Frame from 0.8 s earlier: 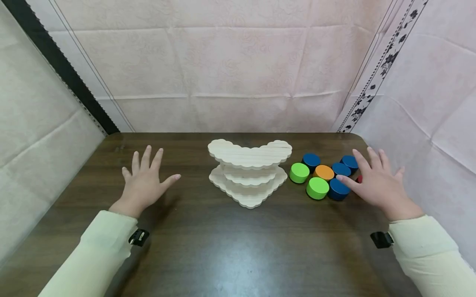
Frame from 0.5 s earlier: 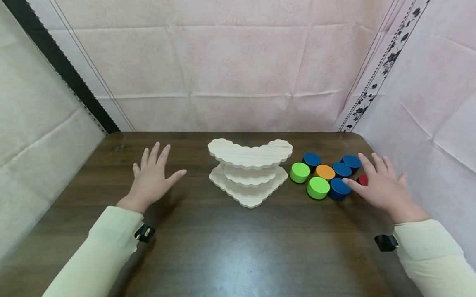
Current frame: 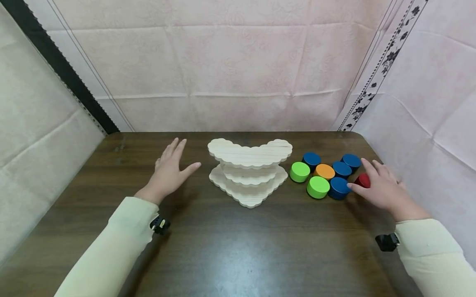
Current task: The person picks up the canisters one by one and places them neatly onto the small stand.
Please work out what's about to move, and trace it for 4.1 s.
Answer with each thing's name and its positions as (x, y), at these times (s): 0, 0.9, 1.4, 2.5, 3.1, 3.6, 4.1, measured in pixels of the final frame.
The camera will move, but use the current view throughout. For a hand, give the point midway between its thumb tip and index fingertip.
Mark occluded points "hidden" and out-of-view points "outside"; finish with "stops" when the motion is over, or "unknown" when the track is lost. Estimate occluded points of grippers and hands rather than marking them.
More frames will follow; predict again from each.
red round canister: (362, 181) (362, 181) (363, 183) (364, 177) (349, 166) (321, 154) (288, 147)
left hand: (191, 151) (209, 147) (213, 148) stops
right hand: (352, 170) (361, 178) (362, 183) (359, 176) (344, 165) (316, 153) (284, 148)

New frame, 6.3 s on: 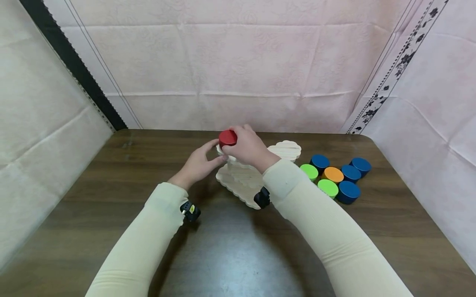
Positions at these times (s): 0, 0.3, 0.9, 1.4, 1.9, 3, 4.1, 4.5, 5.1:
blue round canister: (348, 192) (348, 192) (348, 192) (348, 192) (348, 192) (348, 192) (350, 190) (351, 186) (347, 168)
right hand: (225, 138) (225, 137) (245, 131) (285, 141) (311, 152) (339, 177) (343, 187) (344, 183) (339, 164)

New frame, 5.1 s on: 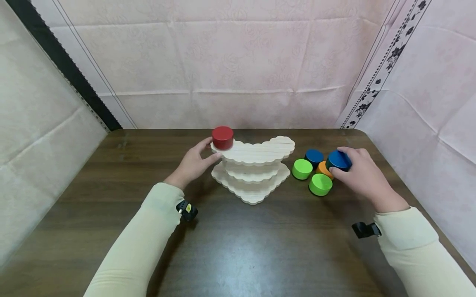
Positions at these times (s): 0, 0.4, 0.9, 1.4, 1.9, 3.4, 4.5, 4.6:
blue round canister: (338, 162) (318, 152) (291, 142) (273, 139) (255, 139) (244, 143) stops
right hand: (332, 158) (312, 148) (286, 139) (268, 137) (250, 138) (255, 140) (303, 161) (307, 162)

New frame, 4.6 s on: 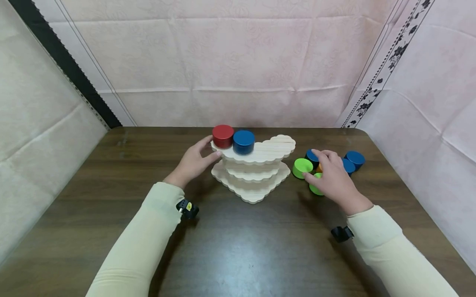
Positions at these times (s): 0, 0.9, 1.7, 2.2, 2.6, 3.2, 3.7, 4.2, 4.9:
green round canister: (315, 186) (318, 183) (318, 183) (315, 170) (304, 155) (278, 144) (266, 142) stops
right hand: (307, 162) (317, 178) (315, 181) (312, 168) (301, 152) (275, 141) (262, 140) (260, 140) (269, 140)

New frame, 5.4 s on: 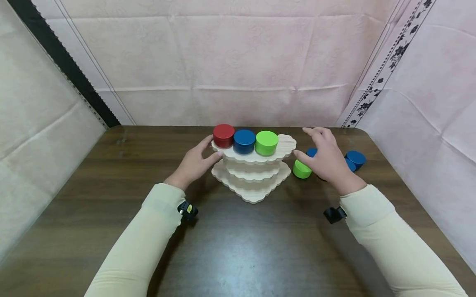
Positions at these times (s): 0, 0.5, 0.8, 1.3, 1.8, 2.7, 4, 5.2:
green round canister: (301, 170) (301, 170) (301, 170) (303, 167) (302, 167) (301, 168) (307, 142) (289, 138)
right hand: (297, 140) (305, 149) (303, 160) (300, 165) (298, 165) (300, 166) (305, 140) (285, 137)

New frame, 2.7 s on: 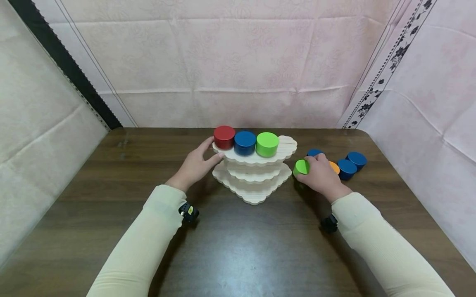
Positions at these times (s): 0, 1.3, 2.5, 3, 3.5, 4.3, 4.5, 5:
green round canister: (301, 169) (308, 143) (289, 140) stops
right hand: (301, 167) (305, 141) (286, 138) (283, 138) (284, 138) (323, 144) (331, 145) (342, 149)

